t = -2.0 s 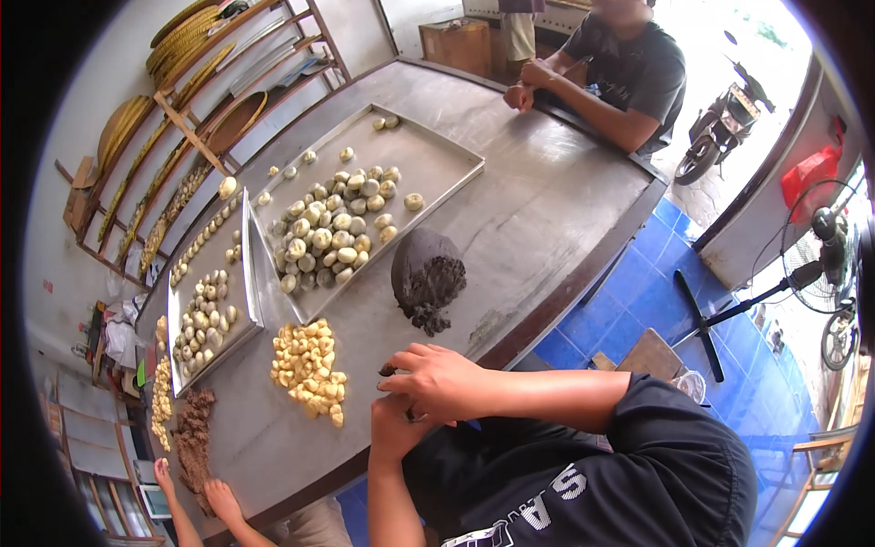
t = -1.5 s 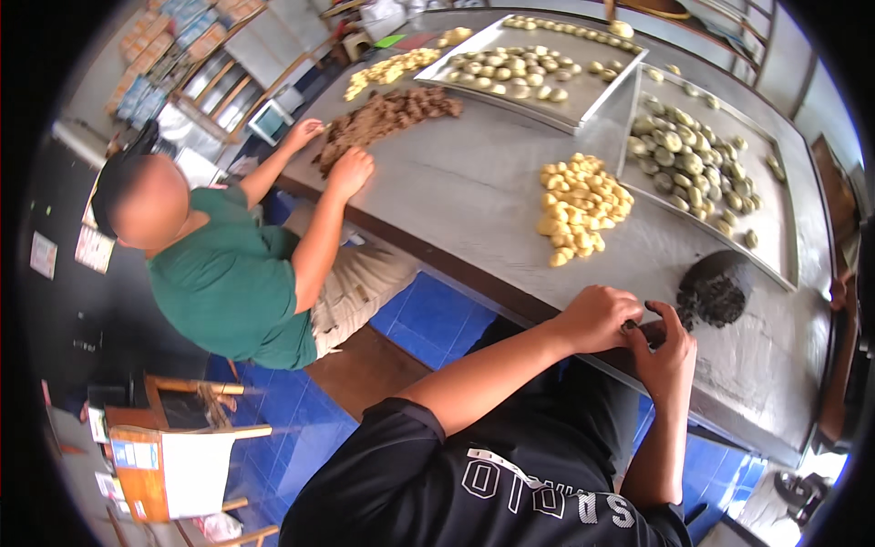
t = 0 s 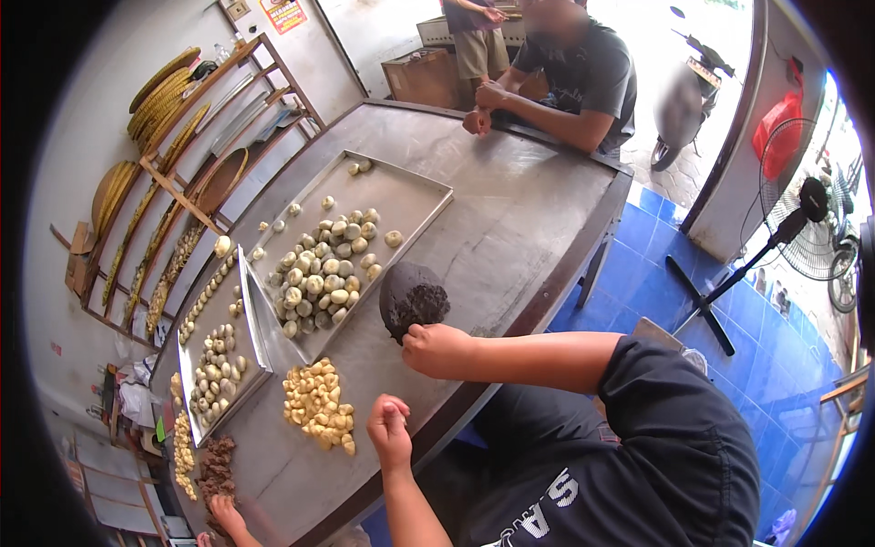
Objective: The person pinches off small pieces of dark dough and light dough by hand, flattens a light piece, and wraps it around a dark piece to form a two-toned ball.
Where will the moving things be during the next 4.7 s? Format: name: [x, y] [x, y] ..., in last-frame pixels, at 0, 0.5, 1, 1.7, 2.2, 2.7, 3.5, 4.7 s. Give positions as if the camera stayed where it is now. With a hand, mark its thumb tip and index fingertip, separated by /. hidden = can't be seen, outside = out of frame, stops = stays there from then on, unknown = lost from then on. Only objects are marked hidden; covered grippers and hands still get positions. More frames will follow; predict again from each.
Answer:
light dough ball with dark filling: [398, 417] [390, 418] [409, 413] [409, 428] [410, 427] [315, 341] stops
left hand: [404, 402]/[402, 418] [397, 406]/[405, 421] [408, 412]/[388, 382] [410, 422]/[391, 399] [404, 422]/[396, 422] [396, 394]/[390, 402] [407, 402]/[403, 401] [286, 332]/[262, 322]
right hand: [420, 364]/[422, 357] [426, 376]/[430, 369] [442, 365]/[438, 361] [436, 370]/[418, 369] [449, 330]/[440, 322] [441, 350]/[428, 341] [441, 352]/[434, 349] [430, 367]/[418, 360]

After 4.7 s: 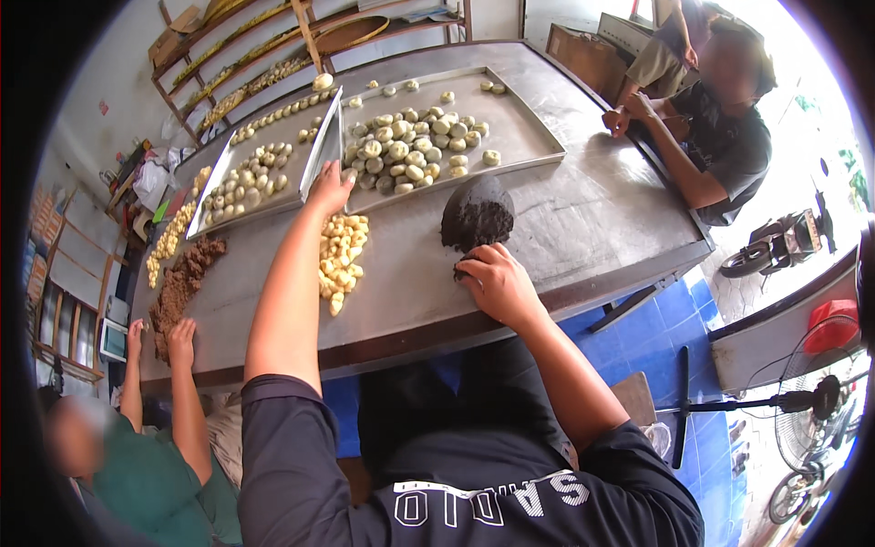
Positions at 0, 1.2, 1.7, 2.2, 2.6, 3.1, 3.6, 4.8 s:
light dough piece: hidden hidden [321, 290] [332, 300] [342, 297] [332, 287] [409, 283] [396, 294]
left hand: [364, 180]/[348, 160] [351, 299]/[341, 294] [313, 289]/[317, 290] [327, 298]/[323, 288] [333, 287]/[335, 282] [338, 284]/[335, 276] [397, 284]/[398, 278] [402, 299]/[400, 292]
right hand: [474, 281]/[468, 268] [490, 263]/[490, 259] [473, 276]/[471, 271] [490, 283]/[486, 270] [505, 264]/[501, 258] [490, 273]/[488, 260] [426, 291]/[427, 267] [493, 288]/[484, 274]

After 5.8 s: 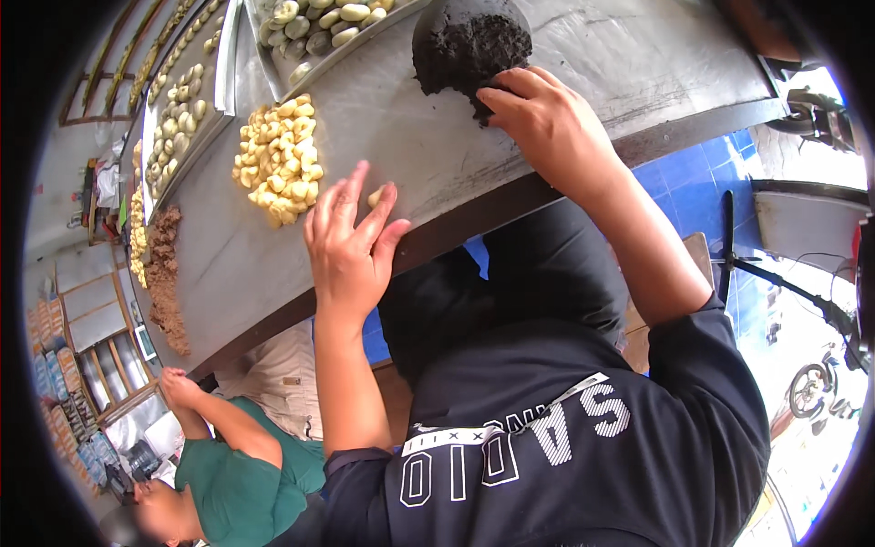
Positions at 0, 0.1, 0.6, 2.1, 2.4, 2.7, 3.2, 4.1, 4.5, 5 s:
light dough piece: [375, 198] [376, 195] hidden [386, 171] [381, 154] [383, 184] [397, 222] [393, 192] [389, 197] [412, 222]
small dark dough piece: [483, 108] [483, 112] [492, 112] [443, 143] [396, 155] [391, 200] [397, 224] [390, 191] [384, 195] [413, 219]
left hand: [397, 217]/[382, 191] [400, 199]/[380, 192] [430, 116]/[422, 135] [357, 170]/[356, 149] [356, 164]/[359, 135] [423, 190]/[394, 175] [455, 228]/[409, 199] [360, 175]/[406, 175] [380, 183]/[404, 183] [462, 245]/[415, 214]
right hand: [495, 123]/[483, 93] [492, 129]/[489, 106] [500, 124]/[504, 116] [461, 170]/[440, 142] [421, 174]/[403, 149] [421, 222]/[405, 206] [413, 211]/[385, 172] [478, 138]/[476, 123] [510, 140]/[490, 128] [428, 209]/[406, 151]

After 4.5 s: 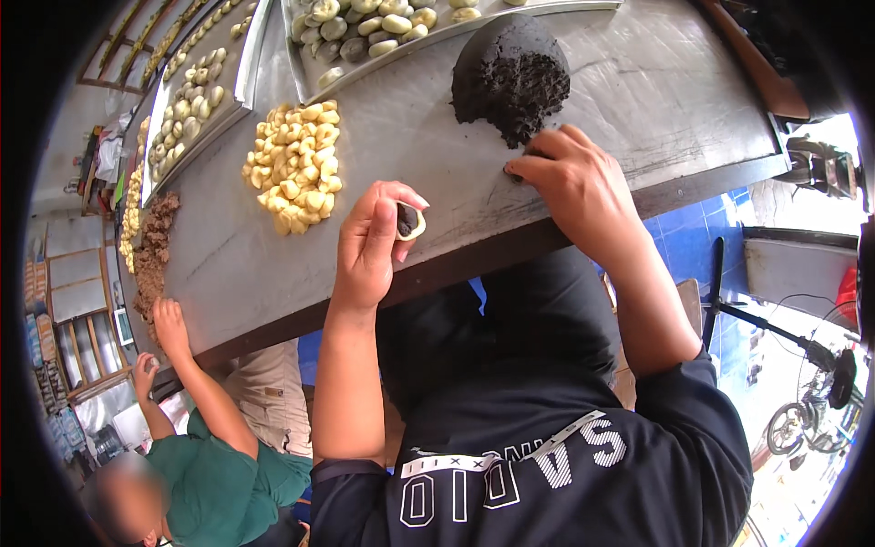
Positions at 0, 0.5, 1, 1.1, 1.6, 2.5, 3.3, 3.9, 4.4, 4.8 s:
light dough piece: [412, 222] [429, 249] [414, 239] [411, 237] [395, 226] [411, 238] [404, 234] [406, 237] [402, 244] [392, 225]
small dark dough piece: [407, 219] [432, 247] hidden hidden hidden hidden hidden hidden hidden hidden
small dark dough piece: hidden hidden hidden hidden hidden [512, 154] [500, 155] [497, 162] [498, 149] [487, 148]
left hand: [407, 207]/[427, 209] [474, 276]/[433, 241] [459, 252]/[428, 245] [439, 245]/[413, 241] [406, 218]/[408, 230] [411, 233]/[408, 195] [401, 227]/[386, 214] [403, 190]/[389, 190] [397, 242]/[385, 216] [411, 239]/[385, 188]
right hand: [534, 178]/[517, 164] [450, 239]/[436, 177] [497, 144]/[498, 135] [475, 112]/[478, 104] [514, 159]/[497, 141] [537, 148]/[520, 140] [512, 148]/[503, 133] [509, 169]/[496, 147] [507, 169]/[489, 153] [507, 171]/[492, 158]

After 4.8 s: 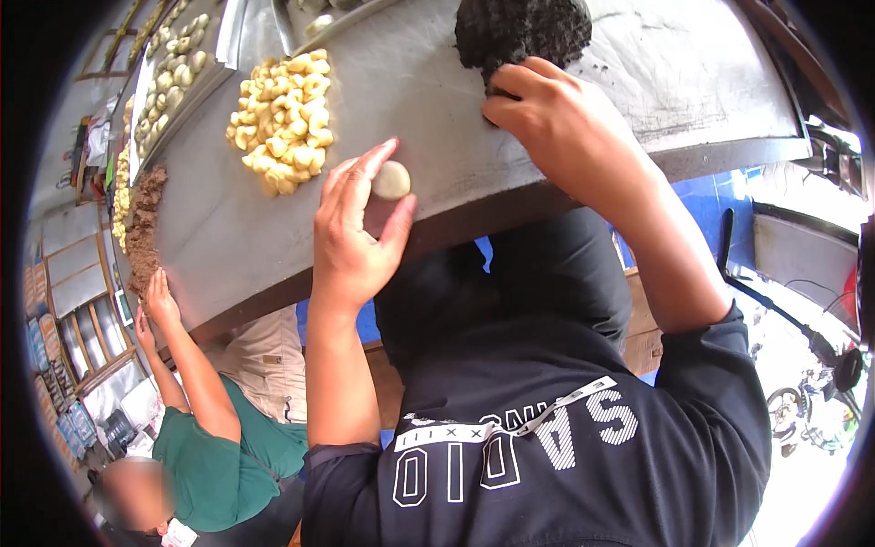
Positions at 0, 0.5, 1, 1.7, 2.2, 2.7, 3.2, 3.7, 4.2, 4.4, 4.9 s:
light dough piece: hidden hidden [344, 161] [376, 176] [384, 183] [392, 184] [399, 184] [397, 135] [412, 201] [417, 210] [378, 178]
small dark dough piece: [498, 96] [567, 87] [518, 122] [510, 95] [535, 116] [515, 102] [502, 136] [423, 146] [420, 198] [414, 207] [381, 175]
left hand: [412, 196]/[382, 140] [296, 152]/[282, 141] [340, 165]/[335, 165] [397, 189]/[385, 159] [403, 192]/[402, 165] [468, 103]/[460, 113] [382, 181]/[373, 176] [382, 154]/[358, 113] [477, 231]/[432, 173] [483, 234]/[433, 182] [345, 154]/[395, 163]
right hand: [520, 122]/[504, 107] [585, 96]/[567, 70] [535, 138]/[517, 124] [531, 123]/[520, 100] [531, 138]/[521, 109] [520, 121]/[522, 113] [530, 144]/[524, 129] [442, 171]/[441, 152] [450, 207]/[417, 174] [425, 188]/[392, 148] [487, 155]/[477, 148]

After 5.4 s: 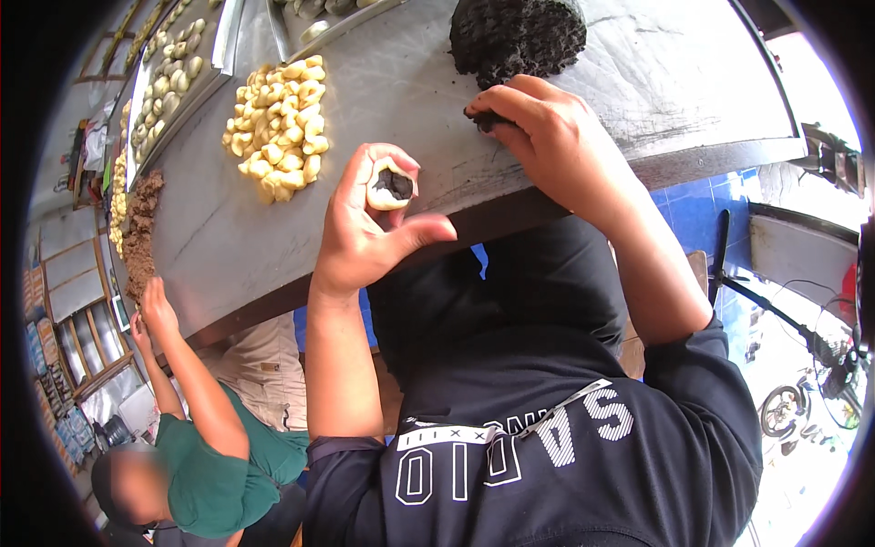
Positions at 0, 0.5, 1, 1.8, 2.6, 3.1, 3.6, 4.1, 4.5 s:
light dough piece: [391, 185] [404, 206] [390, 206] hidden [401, 197] [399, 202] [389, 204] stops
small dark dough piece: [395, 183] [411, 204] hidden hidden hidden hidden hidden hidden hidden
small dark dough piece: hidden hidden hidden hidden [433, 132] [478, 119] [460, 155] [488, 86] [488, 131]
left hand: [440, 201]/[414, 184] [475, 231]/[417, 194] [458, 209]/[420, 207] [398, 190]/[402, 171] [412, 212]/[388, 140] [396, 200]/[388, 159] [386, 214]/[376, 190] [386, 205]/[372, 200] [383, 153]/[369, 157]
right hand: [493, 127]/[482, 106] [449, 201]/[444, 182] [498, 105]/[485, 85] [455, 104]/[460, 96] [452, 132]/[445, 133] [501, 128]/[490, 124] [480, 172]/[465, 155] [505, 128]/[506, 122] [519, 144]/[497, 136]

